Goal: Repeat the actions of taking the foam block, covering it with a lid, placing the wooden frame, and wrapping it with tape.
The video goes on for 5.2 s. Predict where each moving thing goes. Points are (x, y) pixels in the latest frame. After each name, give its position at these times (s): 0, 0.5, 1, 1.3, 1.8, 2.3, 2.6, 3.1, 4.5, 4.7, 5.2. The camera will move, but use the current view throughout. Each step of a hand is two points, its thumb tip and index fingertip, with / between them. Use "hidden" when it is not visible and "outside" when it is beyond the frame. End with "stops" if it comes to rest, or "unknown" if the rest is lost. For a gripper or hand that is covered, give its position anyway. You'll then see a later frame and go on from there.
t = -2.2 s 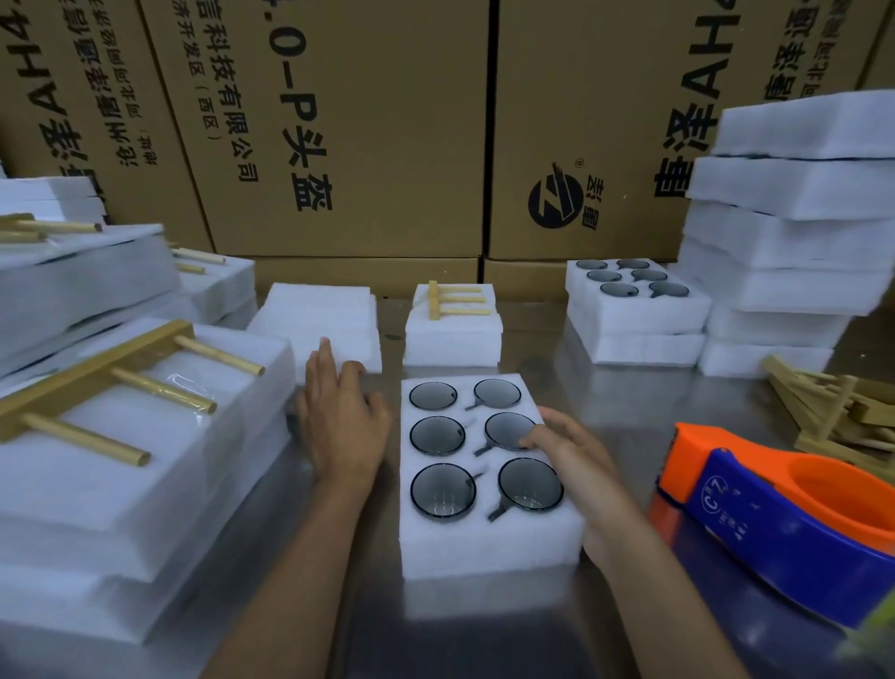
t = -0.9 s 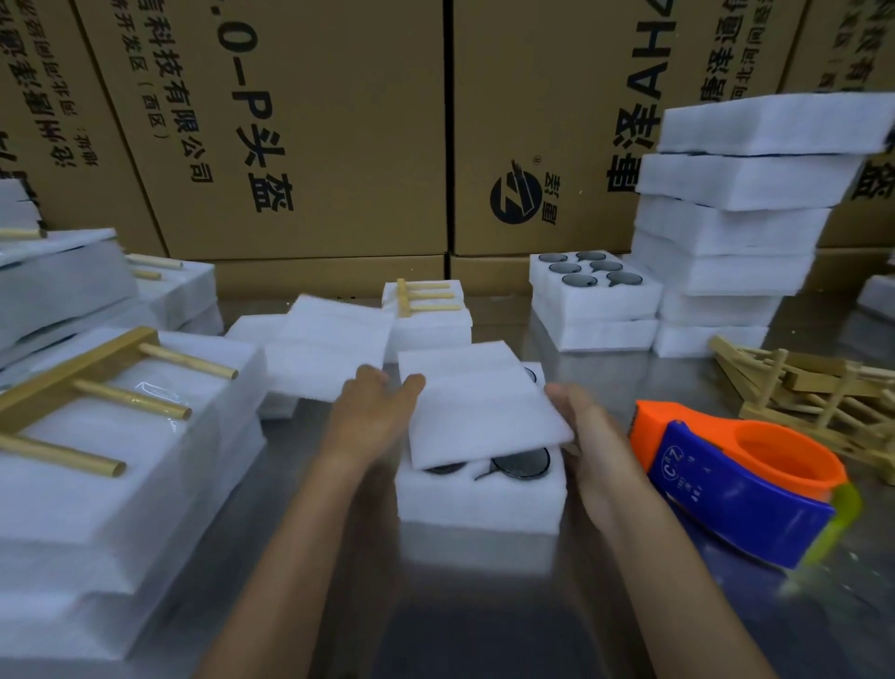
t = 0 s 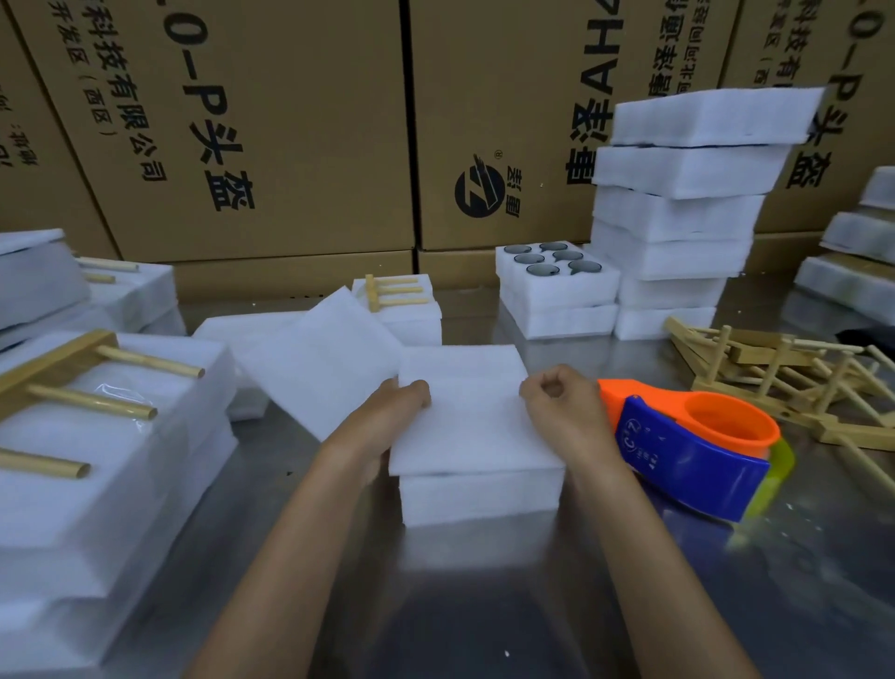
white foam block holding six glass cups: (480, 469) (476, 473) (477, 473) (478, 474) (481, 478) (480, 478) (486, 500) (501, 546) (550, 600) stops
thin white foam lid sheet: (471, 409) (473, 407) (474, 406) (474, 405) (475, 411) (471, 409) (479, 424) (496, 459) (515, 465) stops
wooden frame with three pegs: hidden hidden (720, 354) (572, 292) (450, 366) (468, 389) (472, 404) (485, 432) (515, 454) stops
orange and blue tape dispenser: (691, 444) (691, 444) (691, 444) (691, 444) (691, 444) (691, 444) (691, 444) (691, 444) (759, 437) (789, 439) (721, 416)
left hand: (423, 394)/(428, 396) (438, 387)/(438, 379) (432, 382)/(434, 382) (435, 380)/(405, 351) (402, 345)/(443, 363) (445, 374)/(438, 363) (445, 379)/(443, 383) (439, 387)/(445, 396) (576, 407)/(589, 344) (650, 428)/(688, 381) (619, 374)/(617, 379)
right hand: (530, 381)/(527, 387) (651, 314)/(659, 310) (710, 301)/(697, 305) (604, 216)/(596, 214) (499, 349)/(501, 344) (518, 403)/(511, 374) (533, 435)/(526, 402) (544, 405)/(548, 419) (867, 374)/(830, 419) outside/(863, 414) (730, 309)/(725, 363)

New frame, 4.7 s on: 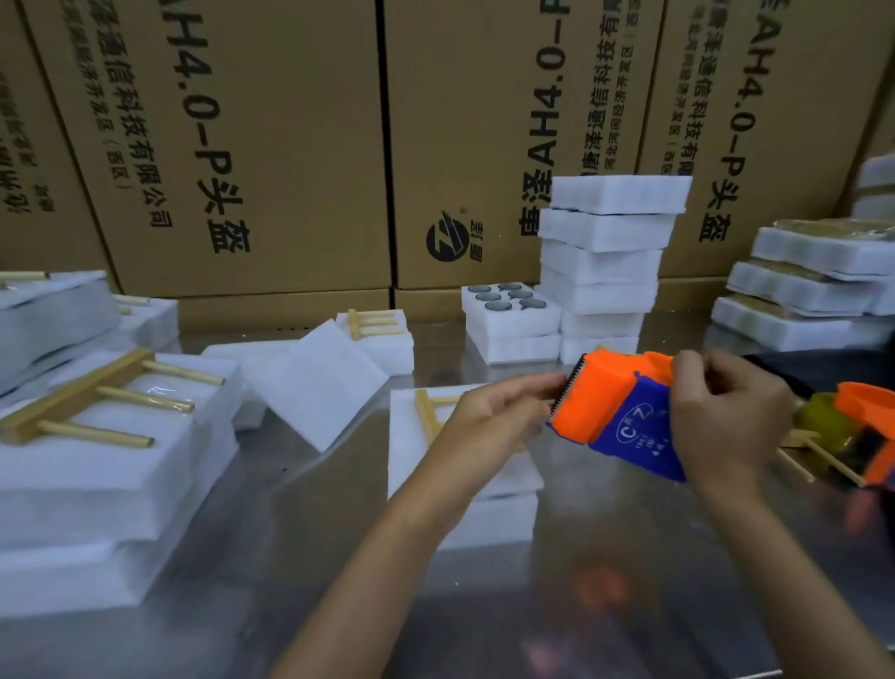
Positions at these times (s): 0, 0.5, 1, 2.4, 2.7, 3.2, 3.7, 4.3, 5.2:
orange and blue tape dispenser: (632, 412) (605, 405) (617, 446) (631, 444) (627, 455) (642, 457) (626, 442) (615, 455) (602, 420)
left hand: (542, 404)/(567, 374) (529, 373)/(530, 378) (557, 395)/(558, 398) (335, 355)/(335, 357) (334, 334)/(338, 335) (337, 308)/(343, 307) (327, 317)/(330, 316) (308, 307)/(313, 306) (357, 466)/(354, 464)
right hand: (691, 354)/(675, 394) (607, 331)/(610, 369) (600, 369)/(591, 409) (566, 372)/(586, 388) (570, 367)/(612, 395) (661, 373)/(650, 400) (647, 404)/(639, 398) (594, 382)/(595, 417) (572, 355)/(579, 384)

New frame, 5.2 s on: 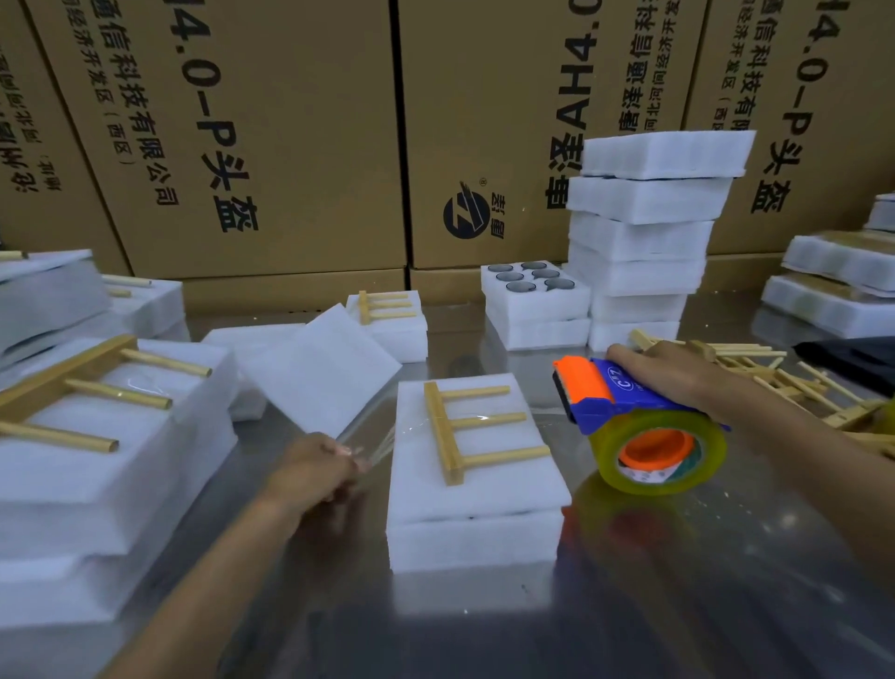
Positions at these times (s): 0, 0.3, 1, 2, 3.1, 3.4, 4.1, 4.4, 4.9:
orange and blue tape dispenser: (640, 421) (643, 421) (644, 424) (652, 427) (665, 426) (666, 432) (679, 435) (683, 439) (663, 444)
left hand: (359, 465)/(356, 464) (381, 463)/(363, 401) (556, 400)/(554, 429) (551, 406)/(544, 418) (549, 404)/(549, 424) (548, 402)/(546, 425) (545, 410)/(537, 425) (552, 414)/(549, 431) (574, 447)/(543, 436)
right hand: (605, 344)/(613, 378) (609, 341)/(616, 375) (603, 343)/(610, 380) (603, 348)/(616, 387) (663, 457)/(638, 378) (655, 450)/(639, 380) (700, 456)/(643, 385) (697, 450)/(639, 392) (662, 443)/(608, 388)

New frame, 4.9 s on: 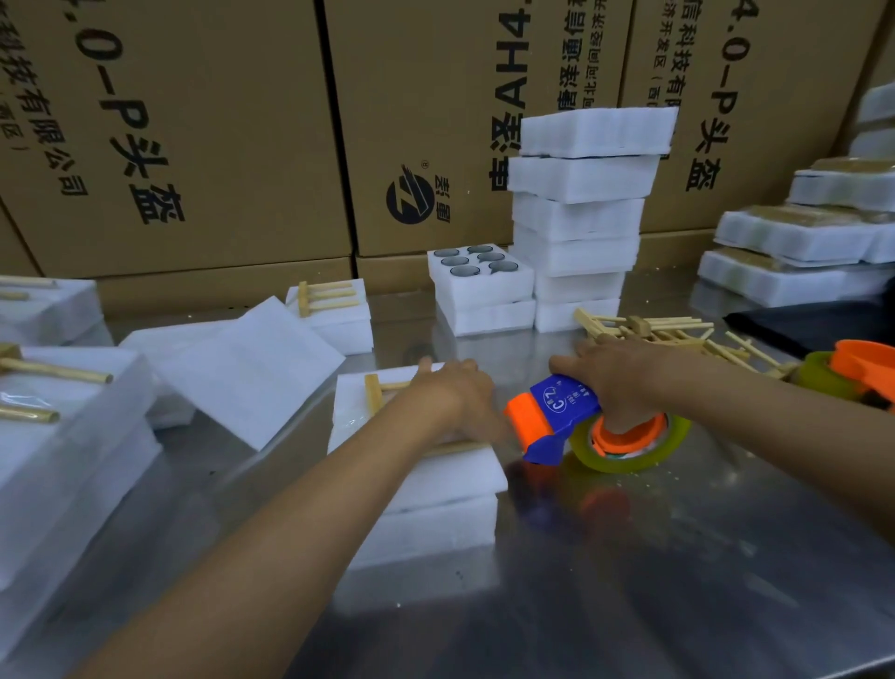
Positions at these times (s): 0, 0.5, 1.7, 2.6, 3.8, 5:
white foam block holding six glass cups: (427, 518) (427, 518) (427, 518) (427, 518) (441, 516) (350, 376)
thin white foam lid sheet: (417, 441) (417, 441) (417, 441) (417, 441) (409, 438) (363, 341)
wooden frame with three pegs: (394, 412) (394, 412) (394, 412) (394, 412) (394, 420) (345, 326)
orange and blue tape dispenser: (596, 420) (638, 417) (641, 430) (673, 448) (667, 455) (667, 455)
left hand: (510, 430)/(482, 420) (495, 391)/(484, 424) (536, 391)/(544, 400) (508, 434)/(506, 440) (508, 400)/(542, 411) (307, 330)/(318, 308)
right hand: (595, 419)/(545, 368) (657, 421)/(596, 368) (625, 437)/(582, 373) (628, 485)/(689, 423) (492, 434)/(494, 410) (462, 372)/(424, 354)

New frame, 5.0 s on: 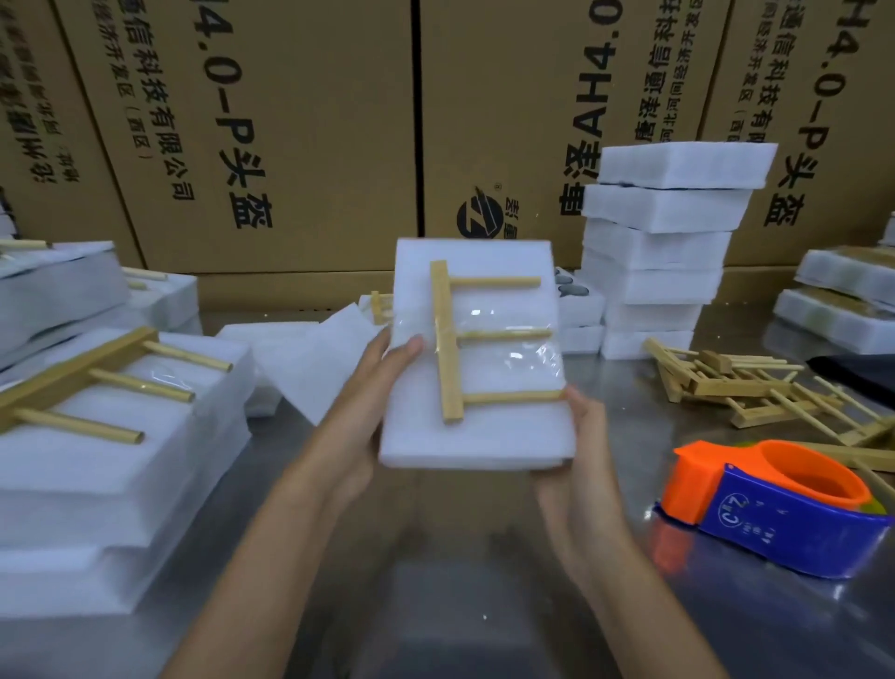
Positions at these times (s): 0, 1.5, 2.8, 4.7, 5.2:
white foam block holding six glass cups: (475, 385) (426, 408) (374, 295) stops
thin white foam lid sheet: (475, 353) (429, 376) (379, 269) stops
wooden frame with three pegs: (473, 337) (434, 356) (382, 260) stops
white foam block holding six glass cups: (578, 297) (578, 297) (578, 297) (473, 419) (479, 423)
left hand: (420, 338)/(424, 318) (345, 368)/(370, 374) (345, 387)/(378, 389) (372, 387)/(389, 396) unknown
right hand: (558, 392)/(522, 370) (496, 376)/(460, 381) (404, 263)/(400, 280) (447, 476)/(437, 434) (291, 409)/(321, 374)

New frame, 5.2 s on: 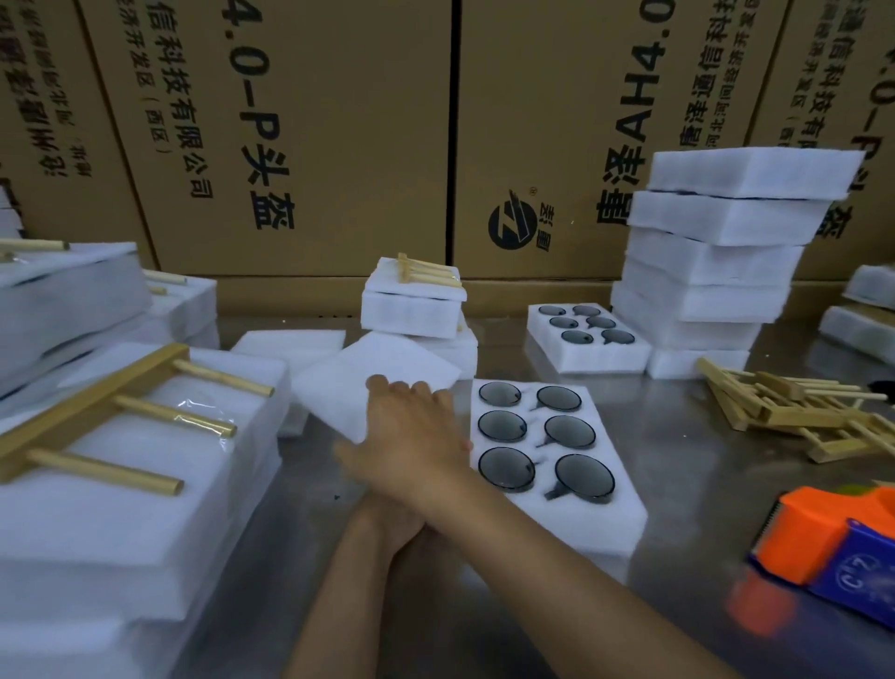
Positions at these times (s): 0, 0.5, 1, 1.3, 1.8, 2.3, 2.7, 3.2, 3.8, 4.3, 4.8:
thin white foam lid sheet: (372, 382) (378, 366) (546, 440) (546, 440) (544, 459) (547, 465) (548, 463) (553, 462) (556, 462) (560, 501) (571, 532)
white foam block holding six glass cups: (548, 459) (544, 462) (550, 507) (554, 512) (567, 543) (565, 541) (565, 541) (573, 548) (569, 544) (579, 603) (582, 640)
wooden frame with three pegs: hidden hidden hidden hidden hidden (786, 387) (705, 382) (550, 438) (560, 425) (569, 467) (551, 488)
wooden frame with three pegs: hidden hidden hidden hidden hidden hidden (632, 416) (613, 424) stops
right hand: (336, 439)/(366, 397) (428, 377)/(405, 349) (618, 439)/(594, 398) (596, 471)/(581, 447) (616, 430)/(607, 426) (747, 427)/(754, 398) (696, 355)/(717, 361) (585, 431)/(595, 495) (605, 405)/(603, 452) (634, 503)/(610, 482) (622, 537)/(593, 512)

